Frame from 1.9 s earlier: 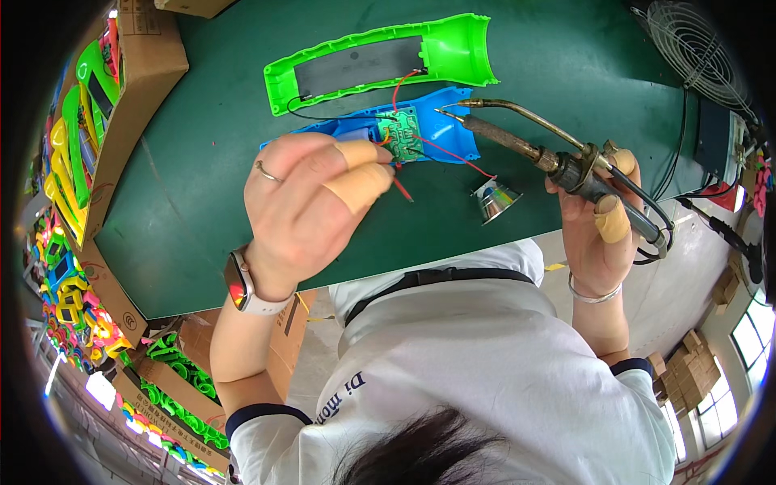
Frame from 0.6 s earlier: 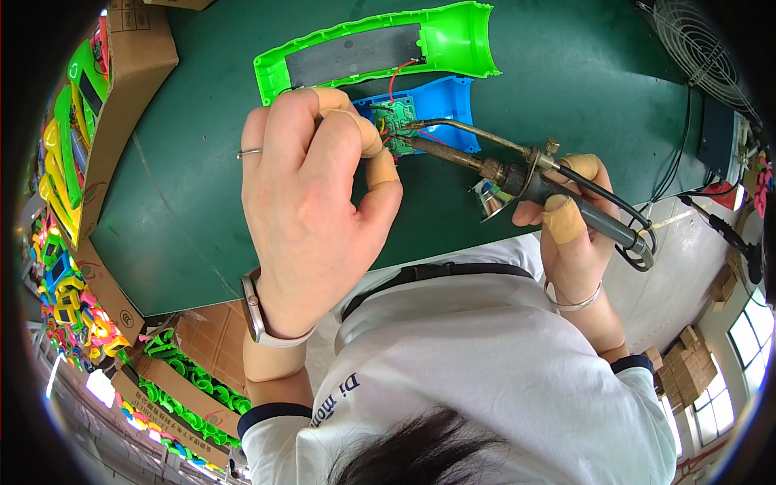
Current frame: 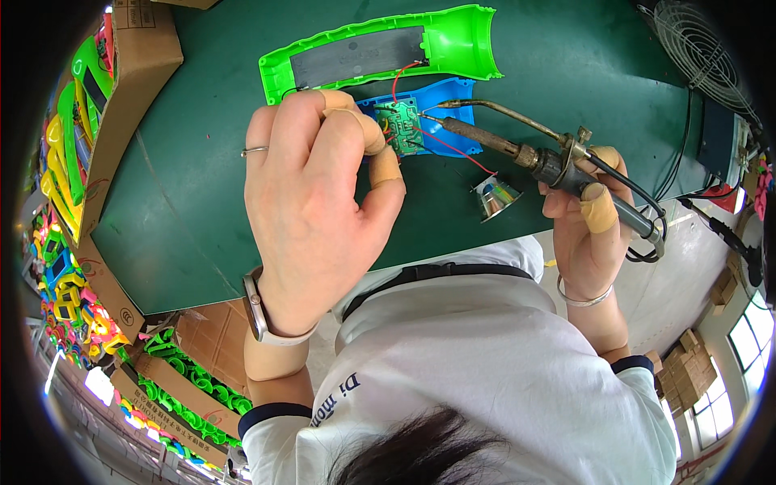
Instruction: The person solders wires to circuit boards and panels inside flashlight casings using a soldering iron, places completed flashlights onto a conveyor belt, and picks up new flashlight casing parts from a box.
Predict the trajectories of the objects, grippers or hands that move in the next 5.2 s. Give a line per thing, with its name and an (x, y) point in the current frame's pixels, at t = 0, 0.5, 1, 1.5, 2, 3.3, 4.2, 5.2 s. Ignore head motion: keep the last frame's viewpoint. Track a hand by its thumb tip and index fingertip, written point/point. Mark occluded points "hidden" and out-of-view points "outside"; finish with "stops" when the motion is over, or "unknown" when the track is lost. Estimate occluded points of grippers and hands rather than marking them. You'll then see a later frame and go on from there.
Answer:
soldering iron with solder feed tube: (558, 169) (575, 158) (583, 149) (563, 148) (557, 155) (547, 151) (558, 156) (636, 124)
left hand: (362, 157)/(362, 144) (321, 155)/(304, 125) (340, 192)/(361, 183) (346, 171)/(367, 145) (346, 168)/(382, 148) (350, 161)/(378, 153) unknown
right hand: (589, 182)/(574, 152) (612, 180)/(591, 145) (626, 179)/(600, 136) (596, 154)/(572, 118) (583, 166)/(569, 129) (579, 148)/(559, 123) (588, 170)/(568, 135) (678, 160)/(652, 118)

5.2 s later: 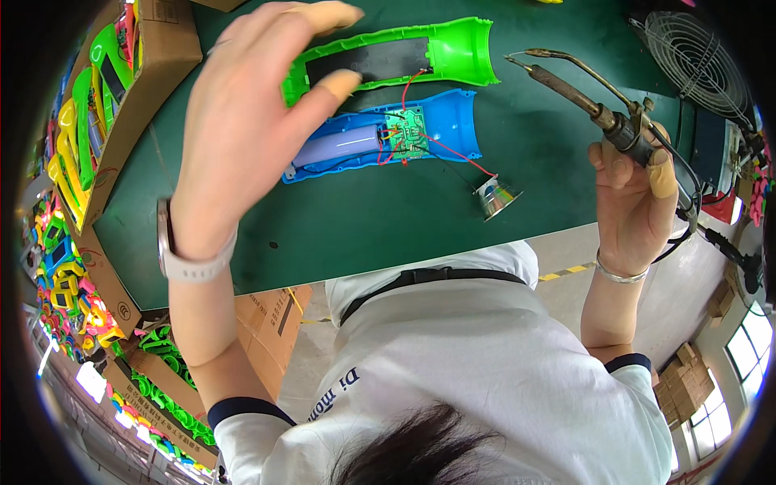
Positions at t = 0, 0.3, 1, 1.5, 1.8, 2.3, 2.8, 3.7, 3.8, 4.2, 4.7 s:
soldering iron with solder feed tube: (624, 132) (643, 137) (637, 132) (612, 125) (619, 138) (614, 140) (634, 121) (649, 135) (644, 127) (564, 68) (573, 125)
blue flashlight casing with circuit board: (383, 136) (383, 136) (152, 97) (98, 86) stops
green flashlight casing with solar panel: (388, 58) (388, 75) (125, 92) (78, 101) (85, 102) stops
green flashlight casing with solar panel: hidden outside outside outside outside outside outside (432, 71) (428, 70) (406, 91) (380, 100)
blue flashlight casing with circuit board: hidden hidden hidden hidden hidden hidden (389, 136) (389, 167) stops
left hand: (329, 71)/(341, 33) (321, 96)/(330, 50) (165, 166)/(115, 113) (127, 92)/(98, 119) unknown
right hand: (665, 164)/(639, 126) (684, 173)/(657, 130) (666, 159)/(648, 131) (639, 145)/(624, 118) (640, 152)/(626, 120) (643, 172)/(632, 131) (658, 146)/(642, 122) (677, 166)/(657, 134) (677, 161)/(654, 127) (611, 100)/(568, 61) (598, 135)/(586, 99)

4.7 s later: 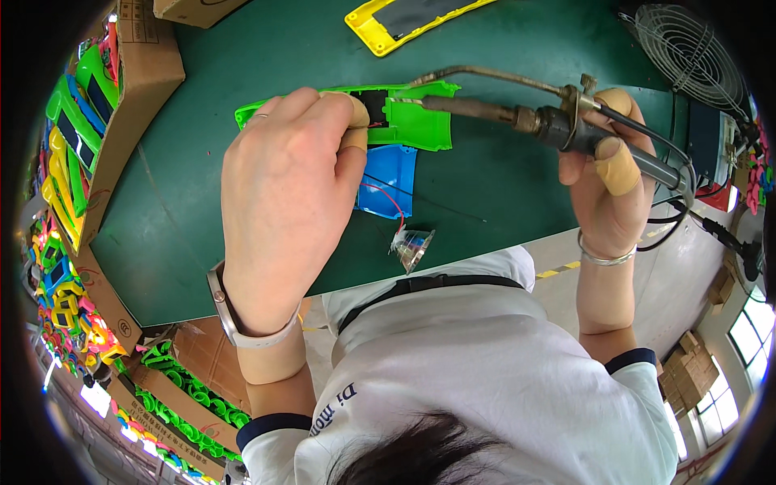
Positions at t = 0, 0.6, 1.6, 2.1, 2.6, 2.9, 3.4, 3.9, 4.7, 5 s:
soldering iron with solder feed tube: (564, 129) (509, 130) (507, 128) (511, 130) (585, 118) (590, 109) (572, 129) (508, 139) (528, 136) (576, 138)
right hand: (590, 138)/(577, 101) (524, 144)/(519, 118) (522, 139)/(510, 119) (529, 138)/(515, 122) (620, 140)/(589, 97) (631, 148)/(601, 91) (601, 155)/(580, 107) (528, 155)/(523, 116) (553, 151)/(538, 118) (611, 152)/(580, 113)

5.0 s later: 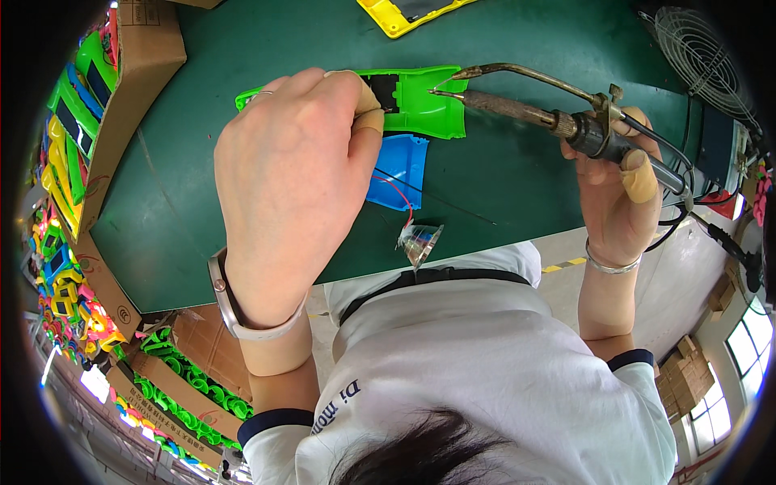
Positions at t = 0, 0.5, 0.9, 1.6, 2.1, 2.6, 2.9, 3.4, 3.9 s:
soldering iron with solder feed tube: (594, 135) (603, 131) (596, 134) (595, 140) (464, 107) (450, 110) (426, 118) (415, 117) (530, 100)
left hand: (350, 118)/(345, 112) (352, 115)/(345, 110) (351, 116)/(348, 107) (373, 180)/(382, 161) (249, 121)/(244, 106) (262, 119)/(271, 108) (265, 114)/(272, 106) stops
right hand: (629, 152)/(599, 109) (643, 151)/(611, 110) (635, 150)/(604, 110) (636, 160)/(607, 116) (507, 129)/(494, 89) (470, 130)/(471, 87) (441, 139)/(441, 88) (429, 140)/(434, 89) (567, 129)/(551, 83)

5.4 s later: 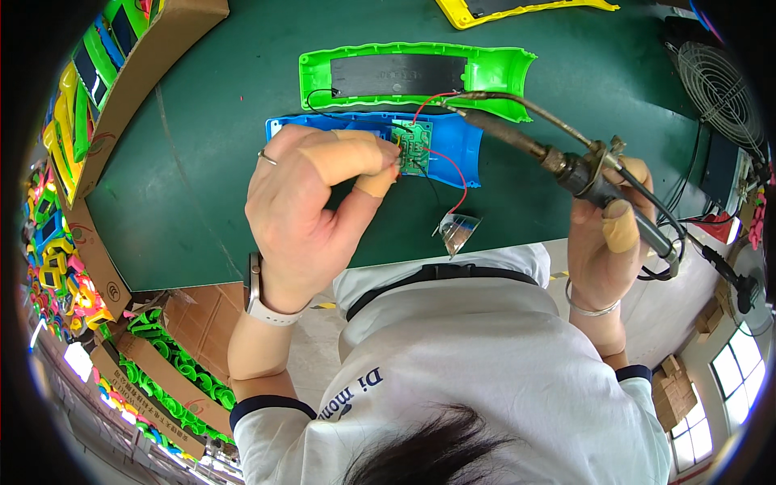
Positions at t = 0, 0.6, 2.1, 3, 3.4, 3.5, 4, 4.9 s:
soldering iron with solder feed tube: (582, 177) (531, 202) (580, 173) (580, 177) (562, 182) (554, 186) (544, 183) (651, 139)
left hand: (395, 168)/(388, 156) (363, 176)/(365, 162) (361, 157)/(365, 143) (357, 188)/(379, 174) (350, 182)/(382, 156) (350, 182)/(380, 157) (350, 177)/(379, 156) (353, 80)/(373, 33)
right hand: (614, 204)/(604, 156) (551, 227)/(557, 185) (609, 197)/(595, 160) (610, 198)/(597, 152) (583, 200)/(580, 155) (574, 204)/(574, 159) (559, 201)/(560, 161) (685, 182)/(661, 137)

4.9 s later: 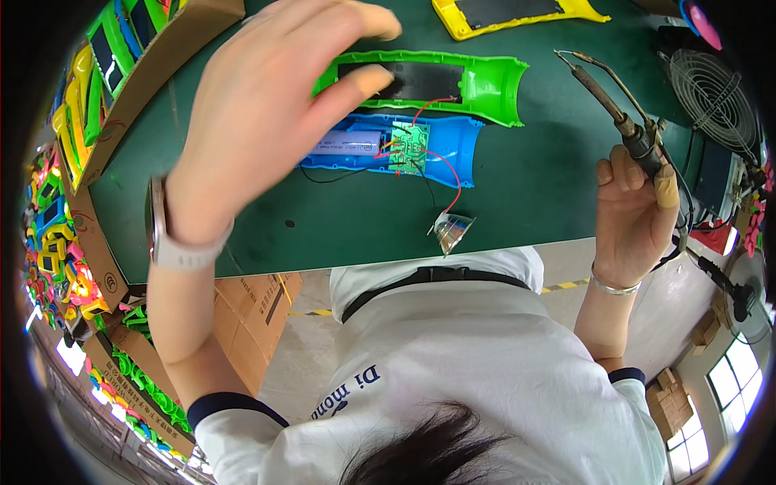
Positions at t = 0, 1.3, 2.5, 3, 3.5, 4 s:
soldering iron with solder feed tube: (641, 144) (633, 149) (649, 154) (673, 167) (670, 154) (585, 121)
green flashlight casing with solar panel: (424, 84) hidden outside stops
yellow flashlight casing with solar panel: (515, 11) (515, 11) (515, 11) outside (485, 82) (500, 88)
blue flashlight casing with circuit board: hidden hidden (468, 69) (451, 146) stops
left hand: (359, 85)/(380, 41) outside/(137, 10) (294, 99)/(306, 29) (483, 56)/(495, 21) (490, 157)/(499, 140) (385, 73)/(385, 61)
right hand: (675, 184)/(651, 142) (651, 168)/(641, 146) (662, 188)/(656, 163) (683, 207)/(679, 178) (687, 200)/(678, 163) (620, 144)/(608, 112)

